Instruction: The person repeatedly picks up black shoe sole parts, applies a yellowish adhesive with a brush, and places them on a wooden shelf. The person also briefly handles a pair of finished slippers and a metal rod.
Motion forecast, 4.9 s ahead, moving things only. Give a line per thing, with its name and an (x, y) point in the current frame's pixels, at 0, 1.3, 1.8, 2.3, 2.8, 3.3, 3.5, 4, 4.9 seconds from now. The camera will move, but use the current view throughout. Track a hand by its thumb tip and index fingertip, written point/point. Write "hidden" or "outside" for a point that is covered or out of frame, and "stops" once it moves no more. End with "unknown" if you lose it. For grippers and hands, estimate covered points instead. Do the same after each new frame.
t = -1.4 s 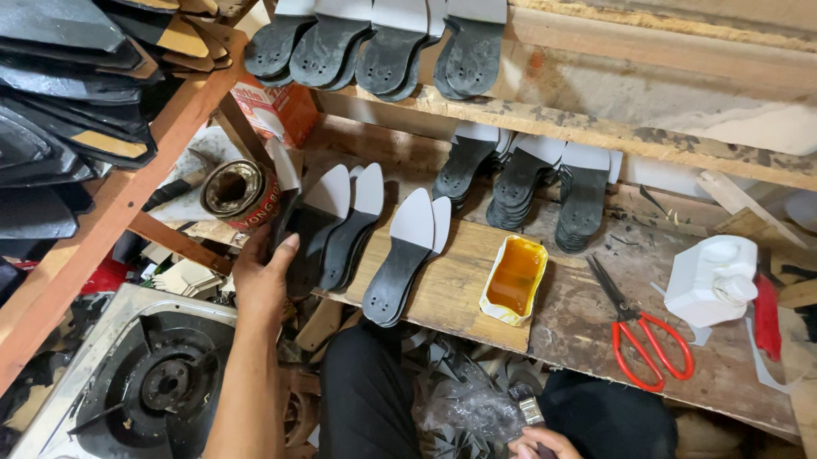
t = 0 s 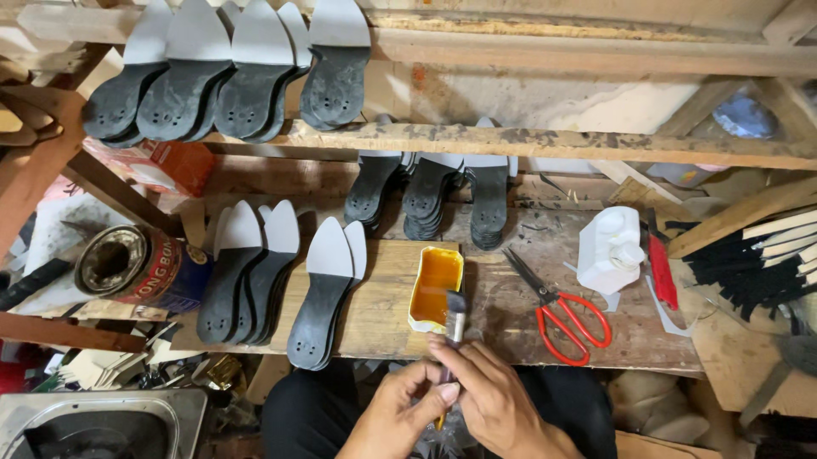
glue brush: (451, 344) (379, 271) (379, 269) (369, 270) (366, 269) (365, 271) (365, 272) (360, 271) (440, 288)
black insole with grey toe: (430, 189) (433, 177) (437, 168) (433, 177) stops
black insole with grey toe: hidden hidden hidden hidden (410, 179) (377, 173) (375, 173) (368, 182) (368, 182)
left hand: (452, 392)/(450, 392) (391, 304)/(388, 311) (389, 302)/(388, 310) (386, 301)/(387, 307) (387, 301)/(385, 310) (387, 302)/(386, 308) (388, 301)/(386, 308) (388, 300)/(385, 305) (417, 294)/(408, 286)
right hand: (462, 378)/(440, 340) (429, 201)/(438, 191) (439, 208)/(441, 199) (394, 188)/(410, 172) (374, 197)/(391, 191) (383, 207)/(386, 202) (379, 205)/(384, 201) (393, 202)/(394, 198) (501, 386)/(497, 370)

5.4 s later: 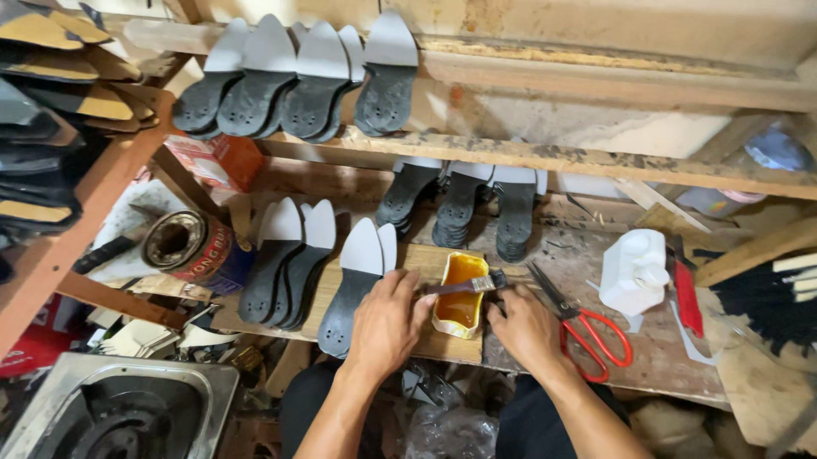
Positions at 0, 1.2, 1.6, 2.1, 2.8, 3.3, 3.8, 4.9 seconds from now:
glue brush: (465, 286) (430, 294) stops
thick stack of black and grey insoles: (286, 264) (286, 264) (286, 264) (286, 264) (286, 264) (286, 264) (286, 264) (297, 249)
small stack of black and grey insoles: (356, 280) (320, 299) (376, 334) (362, 333) (368, 331) (360, 326) (369, 285) (353, 244)
left hand: (429, 299)/(416, 274) (355, 328)/(354, 309) (380, 367)/(393, 337) (362, 352)/(382, 326) (347, 334)/(390, 326) (379, 339)/(392, 321) (385, 298)/(365, 274) (312, 295)/(277, 255)
right hand: (492, 307)/(500, 294) (500, 329)/(502, 318) (408, 391)/(415, 346) (460, 353)/(460, 326) (423, 363)/(421, 328) (407, 371)/(407, 337) (503, 343)/(505, 329) (505, 343)/(508, 331)

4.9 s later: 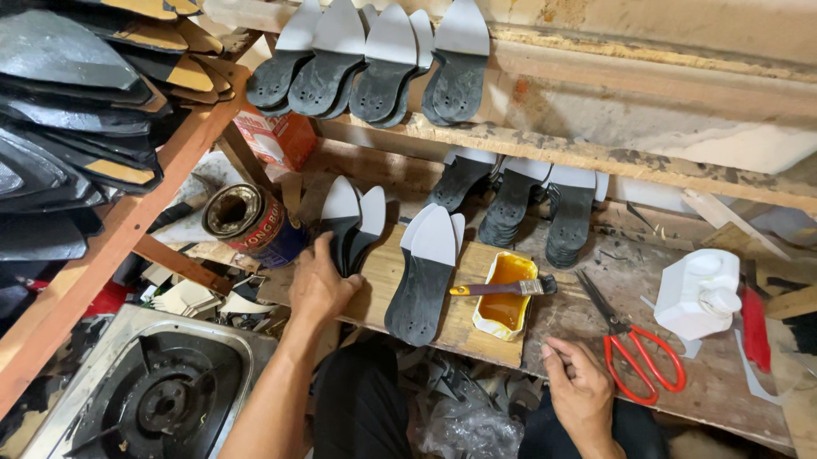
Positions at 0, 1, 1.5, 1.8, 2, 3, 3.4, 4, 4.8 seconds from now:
thick stack of black and grey insoles: (345, 232) (354, 331) (393, 320) (388, 324) (416, 313) (416, 313) (423, 315) (438, 314) (344, 247)
left hand: (355, 279)/(325, 236) (324, 352)/(372, 330) (379, 337)/(390, 308) (383, 335)/(405, 311) (404, 330)/(407, 300) (396, 324)/(415, 299) (417, 340)/(412, 303) (411, 340)/(427, 315) (343, 262)/(319, 255)
right hand: (545, 352)/(550, 340) (381, 358)/(393, 308) (417, 373)/(428, 333) (482, 347)/(495, 302) (449, 369)/(467, 312) (463, 361)/(481, 303) (453, 359)/(475, 304) (470, 349)/(494, 295) (453, 370)/(451, 341)

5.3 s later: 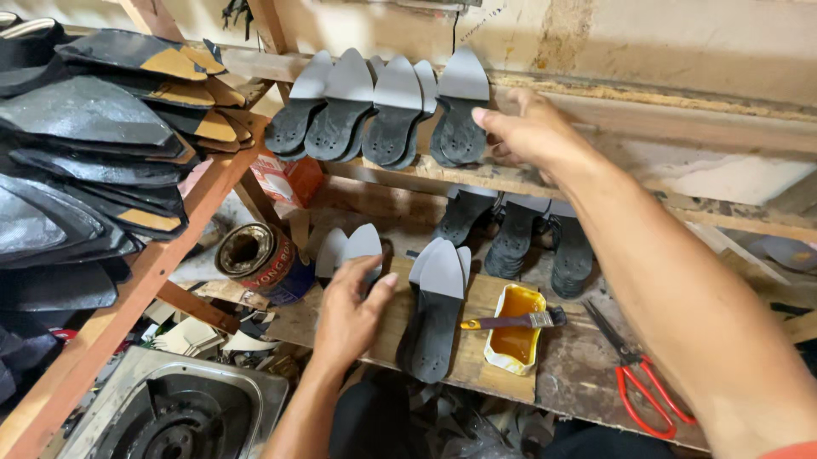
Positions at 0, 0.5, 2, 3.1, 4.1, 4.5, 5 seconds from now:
thick stack of black and grey insoles: (351, 261) (362, 279) stops
black insole with grey toe: (461, 110) (485, 98) (461, 108) (466, 136) (508, 181) (499, 182) (509, 198)
black insole with grey toe: hidden (462, 104) (519, 91) (535, 122) stops
thin metal rod: hidden hidden hidden hidden hidden (596, 338) (603, 297)
left hand: (390, 278)/(379, 257) (455, 198)/(452, 179) (446, 190)/(457, 178) (436, 225)/(444, 210) (478, 277)/(486, 259) (477, 279)/(485, 262) (494, 295)/(497, 275)
right hand: (478, 121)/(511, 93) (493, 150)/(492, 130) (542, 155)/(538, 119) (593, 309)/(588, 299) (582, 340)/(581, 328) (596, 335)/(588, 301) (586, 309)/(574, 284)

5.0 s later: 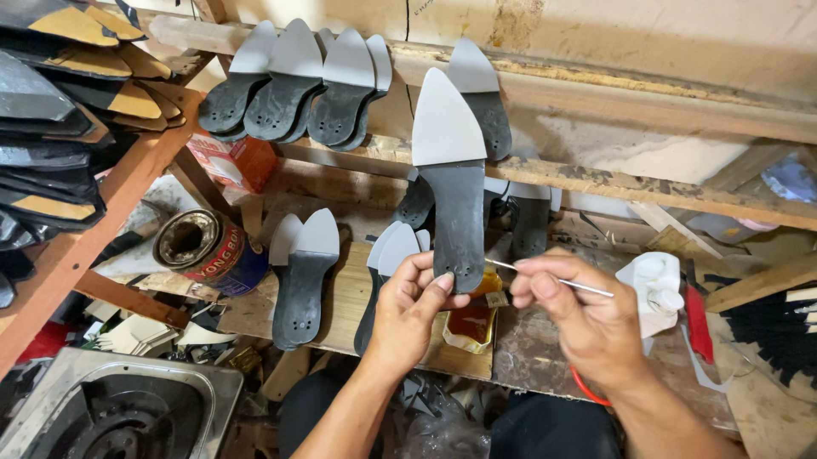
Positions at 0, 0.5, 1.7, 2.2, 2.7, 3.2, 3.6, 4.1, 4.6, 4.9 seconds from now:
black insole with grey toe: (453, 179) (453, 188) (420, 85) (409, 87) stops
bunch of black and grey insoles: (347, 89) (347, 89) (347, 89) (347, 89) (356, 85) (437, 167) (441, 189) (427, 188) (436, 195) (427, 196)
thin metal rod: (549, 277) (505, 271) (528, 258) (518, 291) (507, 301) (499, 273) (478, 275) (530, 251) (520, 277) (512, 285)
left hand: (448, 278)/(451, 258) (451, 283)/(456, 261) (411, 118)/(406, 100) (333, 141)/(332, 161) (349, 161)/(341, 166) (428, 271)/(426, 241) (433, 292)/(429, 259) (425, 297)/(426, 274) (404, 296)/(411, 275) (401, 292)/(404, 272)
right hand: (533, 288)/(522, 265) (486, 268)/(485, 261) (511, 261)/(501, 244) (498, 291)/(486, 276) (490, 305)/(478, 290) (493, 272)/(479, 260) (462, 271)/(454, 264) (509, 257)/(501, 234) (480, 274)/(485, 247) (473, 281)/(479, 252)

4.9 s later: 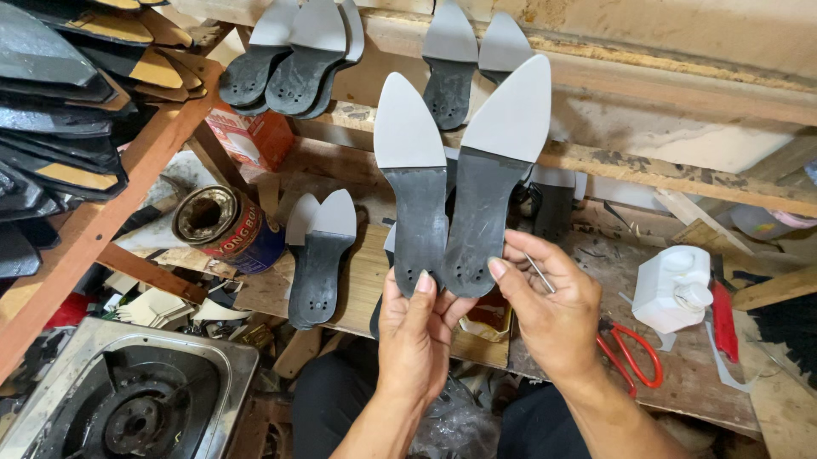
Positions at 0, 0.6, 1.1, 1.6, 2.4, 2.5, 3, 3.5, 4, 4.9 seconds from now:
bunch of black and grey insoles: (454, 176) (449, 181) (397, 57) (383, 59) (391, 59) stops
bunch of black and grey insoles: (310, 56) (310, 56) (310, 56) (310, 56) (310, 56) (310, 56) (309, 37) (401, 96) (461, 182) (483, 220)
thin metal rod: (537, 272) (516, 269) (519, 296) (524, 324) (521, 325) (524, 319) (508, 319) (496, 247) (539, 286) (556, 323)
left hand: (422, 275)/(426, 255) (435, 284)/(436, 260) (378, 127)/(387, 113) (367, 89)/(325, 71) (326, 114)/(325, 132) (303, 111)/(310, 131) (296, 98)/(304, 112) (381, 209)/(399, 208) (411, 275)/(424, 278) (479, 315)/(491, 313)
right hand: (497, 267)/(504, 237) (478, 272)/(487, 240) (492, 309)/(496, 273) (502, 339)/(502, 310) (500, 337)/(500, 310) (501, 333)/(502, 305) (489, 338)/(488, 308) (476, 271)/(476, 240) (506, 277)/(494, 259) (550, 317)/(540, 294)

